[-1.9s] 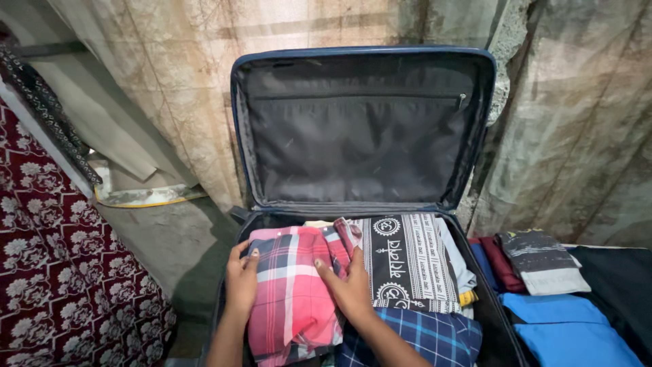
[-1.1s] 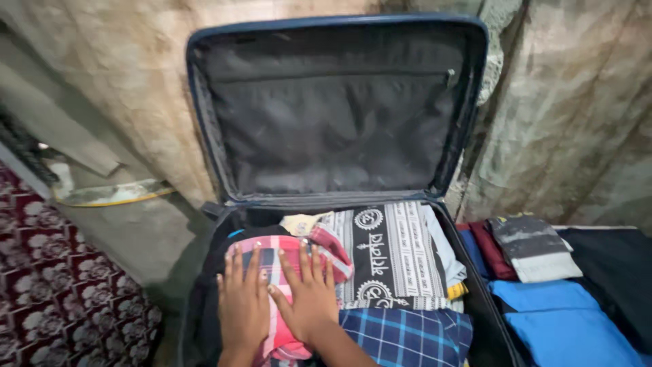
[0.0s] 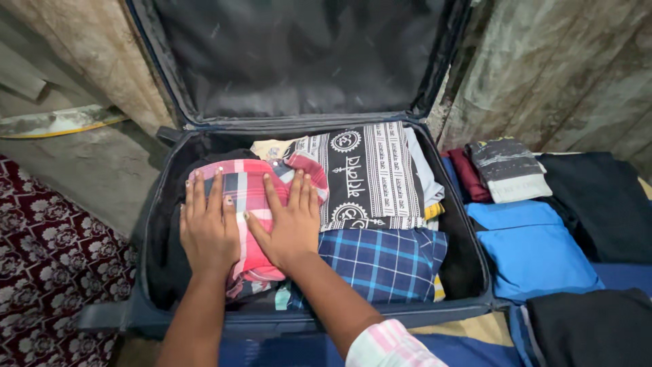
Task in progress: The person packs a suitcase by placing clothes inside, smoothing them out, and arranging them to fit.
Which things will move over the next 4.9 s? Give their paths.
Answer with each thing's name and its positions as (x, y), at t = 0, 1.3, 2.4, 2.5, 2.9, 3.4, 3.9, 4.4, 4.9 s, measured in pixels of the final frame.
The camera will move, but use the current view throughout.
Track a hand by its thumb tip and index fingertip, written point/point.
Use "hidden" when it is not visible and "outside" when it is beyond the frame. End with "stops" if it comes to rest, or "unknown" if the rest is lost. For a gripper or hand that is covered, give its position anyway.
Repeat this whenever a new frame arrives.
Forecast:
bright blue sports jersey: (530, 250) (530, 250) (530, 250) (530, 250) (530, 250) (530, 250) (515, 250) (571, 210) (518, 145)
left hand: (229, 201)/(217, 172) (250, 229)/(221, 188) (201, 163)/(227, 138) (197, 156)/(238, 127) (282, 155)/(303, 127) (476, 179)/(470, 171) (487, 252)/(440, 238) (519, 173)/(501, 165) (387, 93)/(354, 65)
right hand: (247, 214)/(267, 172) (248, 281)/(267, 203) (355, 154)/(329, 152) (372, 142)/(341, 140) (425, 137)/(385, 132) (504, 195)/(489, 190) (531, 255)/(565, 238) (586, 186)/(586, 181) (570, 184)/(577, 88)

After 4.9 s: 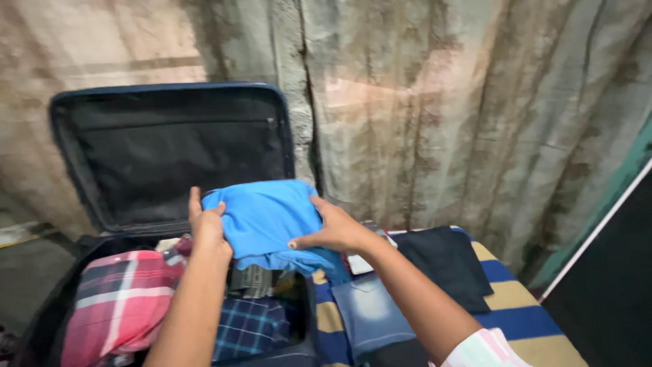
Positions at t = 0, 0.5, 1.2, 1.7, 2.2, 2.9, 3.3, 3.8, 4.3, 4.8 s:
bright blue sports jersey: (270, 224) (187, 242) (129, 254) (133, 268) (139, 261) (205, 258) (117, 232) (118, 245) (80, 283) (111, 255)
left hand: (222, 202)/(207, 188) (165, 209)/(170, 190) (95, 153)/(115, 162) (103, 182)/(104, 177) (103, 189)/(78, 173) (195, 241)/(145, 187) (44, 136)/(57, 121) (47, 102)/(60, 101) (75, 131)/(77, 133) (26, 164)/(18, 167)
right hand: (293, 242)/(308, 193) (198, 210)/(217, 177) (152, 199)/(164, 188) (156, 200)/(171, 172) (201, 140)/(191, 136) (214, 128)/(204, 122) (221, 143)/(208, 125) (137, 170)/(118, 138) (128, 238)/(124, 200) (160, 195)/(162, 159)

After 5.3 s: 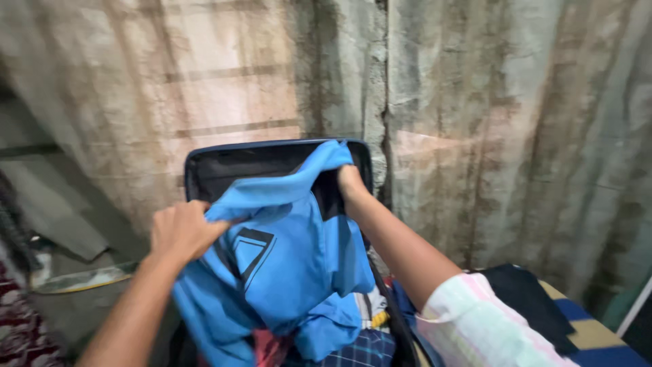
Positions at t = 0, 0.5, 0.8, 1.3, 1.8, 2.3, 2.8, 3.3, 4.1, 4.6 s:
bright blue sports jersey: (283, 255) (260, 245) (279, 241) (278, 178) (253, 217) (257, 270) (255, 288) (256, 271) (265, 262) (262, 246)
left hand: (234, 217)/(217, 215) (155, 189)/(180, 195) (184, 210)/(188, 217) (178, 159)/(183, 159) (103, 137)/(140, 121) (162, 180)/(145, 200) (144, 223)/(164, 226) (144, 210)/(166, 211) (225, 206)/(224, 191) (194, 186)/(190, 176)
right hand: (333, 154)/(313, 164) (327, 186)/(326, 173) (343, 153)/(336, 143) (340, 45)/(327, 44) (322, 97)/(292, 113) (295, 172)/(290, 167) (295, 190)/(299, 200) (306, 174)/(305, 180) (250, 191)/(248, 181) (259, 162)/(253, 149)

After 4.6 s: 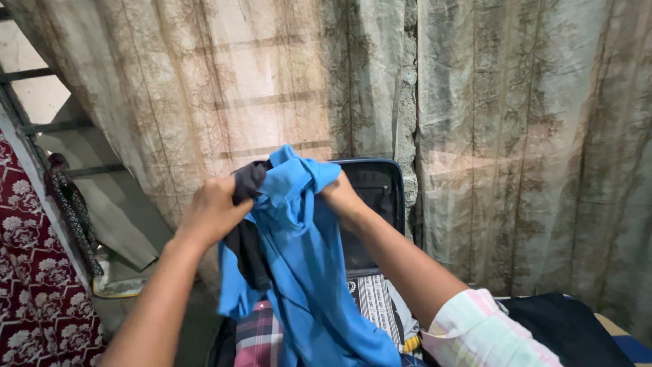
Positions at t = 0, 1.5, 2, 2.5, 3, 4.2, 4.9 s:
bright blue sports jersey: (301, 260) (313, 283) (311, 287) (302, 292) (301, 255) (298, 256) (312, 297)
left hand: (244, 201)/(241, 192) (266, 276)/(269, 317) (282, 244)/(286, 238) (245, 223)/(254, 228) (226, 215)/(227, 200) (204, 199)/(207, 197) (232, 266)/(240, 264)
right hand: (301, 181)/(296, 169) (317, 202)/(304, 206) (293, 252)/(296, 240) (332, 228)/(332, 227) (350, 202)/(351, 194) (376, 170)/(372, 166) (384, 246)/(380, 244)

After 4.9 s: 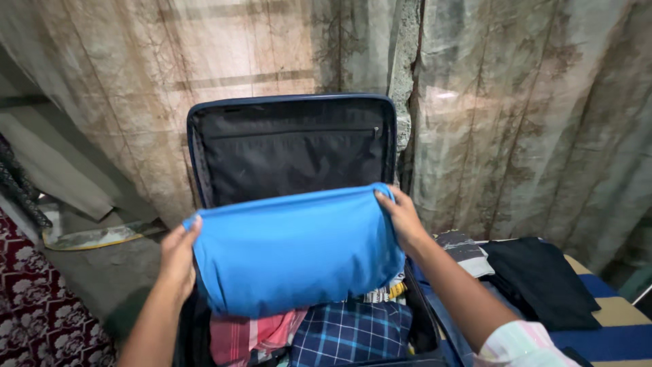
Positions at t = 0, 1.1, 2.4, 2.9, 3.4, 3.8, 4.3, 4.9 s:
bright blue sports jersey: (295, 253) (290, 278) (311, 278) (308, 282) (312, 279) (318, 267) (319, 221) (328, 282)
left hand: (195, 222)/(205, 219) (215, 235)/(191, 232) (317, 250)/(306, 232) (315, 247)/(313, 239) (324, 257)/(314, 260) (317, 216)/(321, 220) (292, 203)/(286, 178) (308, 255)/(281, 239)
right hand: (376, 193)/(372, 190) (346, 221)/(371, 212) (316, 296)/(361, 302) (317, 308)/(339, 323) (319, 287)/(311, 284) (339, 238)/(344, 239) (341, 179)/(333, 174) (341, 241)/(360, 237)

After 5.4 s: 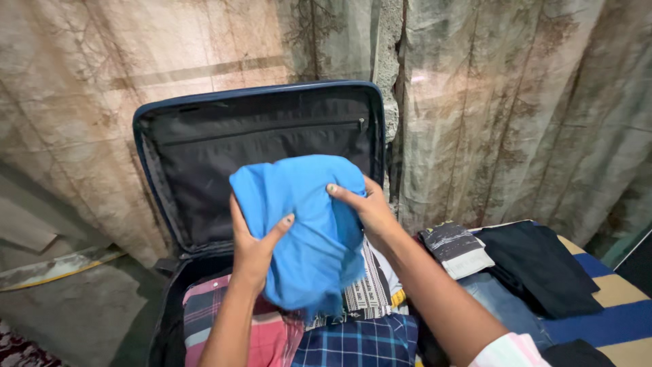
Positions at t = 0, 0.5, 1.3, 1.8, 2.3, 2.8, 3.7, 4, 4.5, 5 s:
bright blue sports jersey: (304, 229) (308, 301) (321, 298) stops
left hand: (292, 220)/(251, 184) (275, 270)/(258, 271) (300, 280)/(298, 263) (303, 280)/(294, 263) (300, 286)/(293, 270) (303, 285)/(296, 269) (305, 282)/(299, 265) (305, 283)/(299, 267) (264, 269)/(284, 253) (362, 261)/(340, 242)
right hand: (332, 189)/(331, 180) (332, 253)/(362, 229) (318, 279)/(315, 254) (326, 276)/(334, 246) (333, 285)/(338, 260) (337, 284)/(341, 260) (317, 288)/(313, 262) (318, 287)/(315, 263) (374, 251)/(357, 245) (413, 253)/(402, 236)

